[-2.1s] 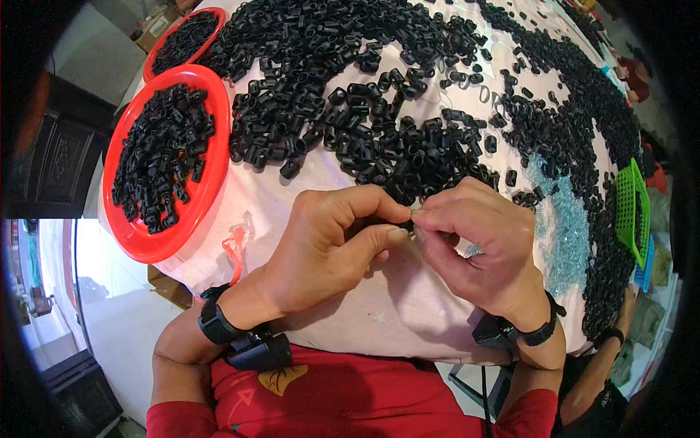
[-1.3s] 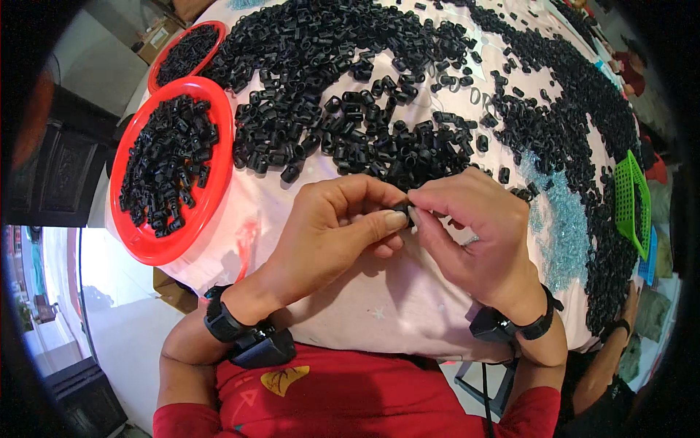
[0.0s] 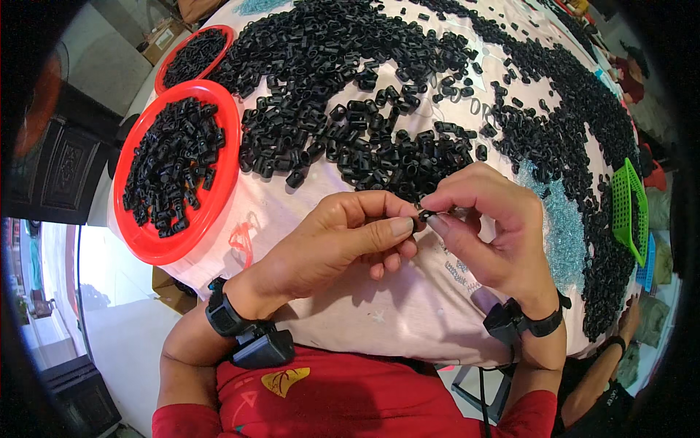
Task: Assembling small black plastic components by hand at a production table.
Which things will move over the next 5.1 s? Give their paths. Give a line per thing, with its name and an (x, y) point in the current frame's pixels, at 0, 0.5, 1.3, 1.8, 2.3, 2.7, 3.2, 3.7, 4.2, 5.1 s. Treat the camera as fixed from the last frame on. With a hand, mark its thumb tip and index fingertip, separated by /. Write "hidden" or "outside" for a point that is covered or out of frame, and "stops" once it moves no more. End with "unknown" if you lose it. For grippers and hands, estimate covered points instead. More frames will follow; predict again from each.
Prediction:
black plastic cord-lock barrel: (418, 222) (412, 221) (407, 221) (406, 226) (405, 230) (407, 210) (414, 212) (418, 216) (417, 222) (427, 230)
left hand: (404, 220)/(417, 225) (409, 221)/(412, 225) (401, 223)/(414, 212) (402, 232)/(410, 223) (396, 235)/(401, 228) (404, 212)/(411, 209) (406, 208)/(419, 211) (413, 206)/(432, 212) (404, 216)/(426, 234) (413, 220)/(431, 234)
right hand: (438, 225)/(430, 205) (426, 230)/(419, 210) (433, 219)/(428, 208) (430, 228)/(430, 216) (428, 234)/(427, 221) (422, 229)/(418, 200) (418, 235)/(413, 192) (416, 235)/(412, 189) (417, 236)/(415, 199) (415, 232)/(417, 190)

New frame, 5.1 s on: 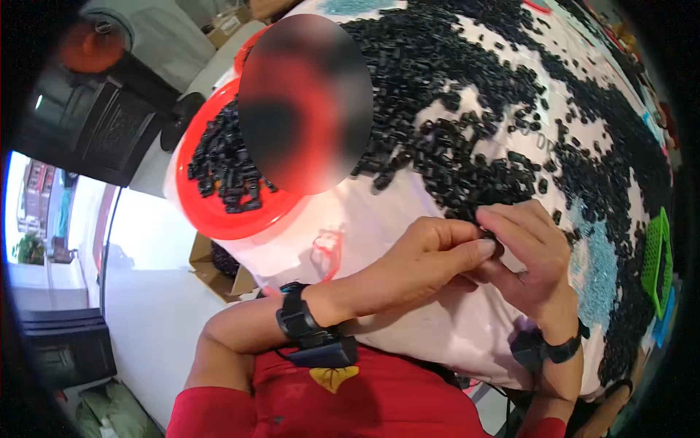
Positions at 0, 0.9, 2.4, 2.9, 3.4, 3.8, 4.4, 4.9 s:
black plastic cord-lock barrel: (492, 245) (474, 247) stops
black plastic cord-lock barrel: hidden hidden (467, 220) (478, 230) (478, 236) (478, 236) (459, 213) (463, 222)
left hand: (483, 235)/(491, 251) (460, 241)/(474, 217) (460, 214)/(469, 207) (463, 223)/(477, 219) (466, 233)/(475, 226) (461, 228)/(478, 225) (441, 209)/(454, 200) (450, 218)/(465, 211)
right hand: (478, 246)/(489, 208) (511, 243)/(511, 233) (497, 241)/(495, 229) (498, 240)/(490, 214) (498, 239)/(492, 221) (500, 240)/(493, 218) (485, 242)/(473, 222) (494, 236)/(489, 216)

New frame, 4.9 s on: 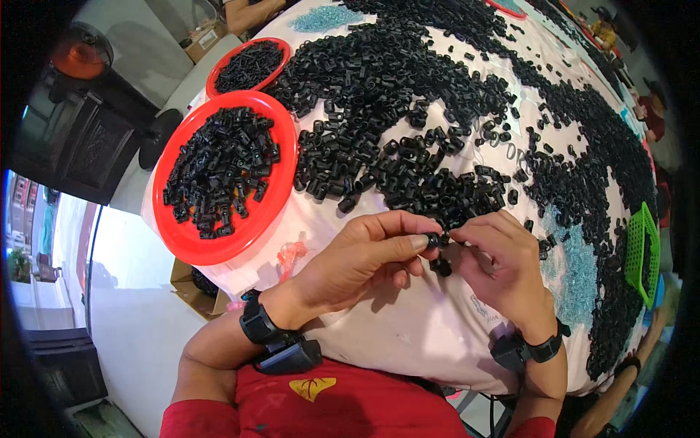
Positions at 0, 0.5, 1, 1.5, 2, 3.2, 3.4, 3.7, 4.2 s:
black plastic cord-lock barrel: (432, 240) (442, 255) (437, 251) (438, 263) (441, 265) (444, 269) (446, 254) (454, 245) (468, 246)
small black plastic plunger: (444, 240) (452, 251) (447, 251) (444, 264) (447, 262) hidden hidden hidden hidden
left hand: (418, 238)/(435, 228) (437, 254)/(445, 249) (433, 252)/(441, 244) (437, 262)/(442, 253) (437, 263)/(440, 260) (440, 270)/(441, 269) (440, 263)/(444, 256) (451, 251)/(454, 243) (461, 251)/(462, 253)
right hand: (465, 251)/(459, 232) (462, 259)/(449, 238) (460, 260)/(451, 241) (458, 270)/(454, 252) (457, 274)/(456, 255) (458, 277)/(457, 263) (457, 266)/(457, 253) (462, 267)/(459, 236) (461, 268)/(465, 225)

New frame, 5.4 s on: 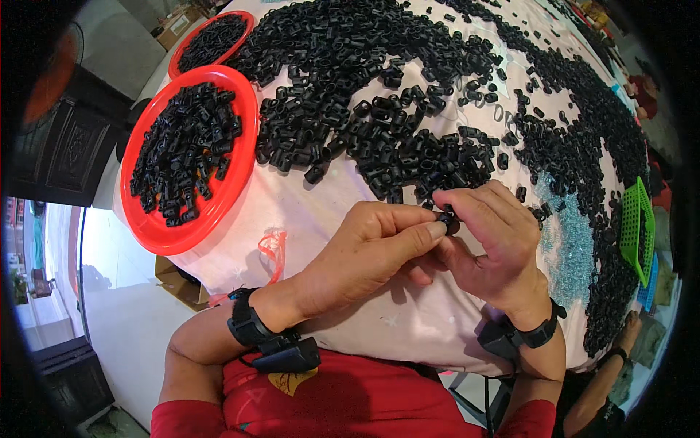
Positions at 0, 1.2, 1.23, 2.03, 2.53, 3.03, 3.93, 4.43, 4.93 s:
black plastic cord-lock barrel: (448, 222) (442, 221) (443, 222) (433, 216) (432, 220) (433, 223) (431, 223) (428, 233) (435, 217)
left hand: (440, 226)/(453, 244) (437, 228)/(451, 237) (435, 229)/(450, 237) (428, 224)/(434, 207) (430, 227)/(436, 210) (425, 235)/(432, 217) (419, 231)/(424, 223) (414, 235)/(423, 226) (430, 216)/(434, 212)
right hand: (445, 234)/(443, 196) (448, 237)/(439, 197) (450, 238)/(439, 200) (463, 223)/(449, 193) (458, 228)/(450, 205) (457, 232)/(450, 212) (447, 225)/(447, 210) (442, 236)/(443, 228) (445, 235)/(442, 202)

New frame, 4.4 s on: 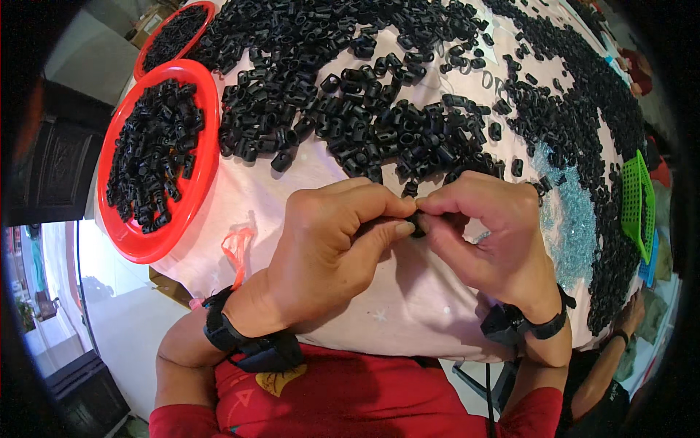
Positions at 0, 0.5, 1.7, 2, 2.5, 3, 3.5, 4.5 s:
black plastic cord-lock barrel: (413, 217) (420, 199) (438, 206) (436, 210) (425, 220) (428, 225) (473, 305) (503, 372)
left hand: (398, 221)/(408, 209) (414, 198)/(419, 193) (428, 192)/(444, 202) (420, 204)/(442, 235) (409, 212)/(435, 226) (363, 208)/(394, 216) (396, 281)/(425, 273) (136, 233)/(154, 249)
right hand: (430, 220)/(430, 211) (433, 219)/(425, 182) (428, 218)/(428, 173) (433, 217)/(428, 182) (416, 227)/(416, 189) (406, 235)/(422, 190) (388, 275)/(381, 221) (486, 370)/(488, 369)

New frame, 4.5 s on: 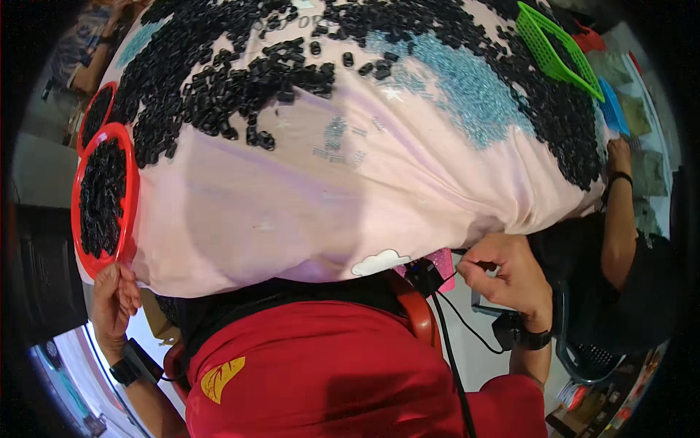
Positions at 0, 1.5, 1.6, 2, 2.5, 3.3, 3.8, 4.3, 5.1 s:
left hand: (108, 263)/(126, 274) (201, 339)/(204, 335) (200, 337)/(204, 333) (193, 316)/(198, 315) (159, 306)/(169, 305) (147, 333)/(154, 354) (145, 364)/(159, 379) (175, 409)/(190, 418) (186, 431)/(199, 437)
right hand: (464, 271)/(467, 270) (389, 238)/(386, 235) (389, 238)/(386, 235) (384, 222)/(381, 216) (362, 240)/(358, 221) (394, 263)/(391, 253) (398, 281)/(394, 269) (423, 284)/(420, 279) (421, 286)/(418, 287)

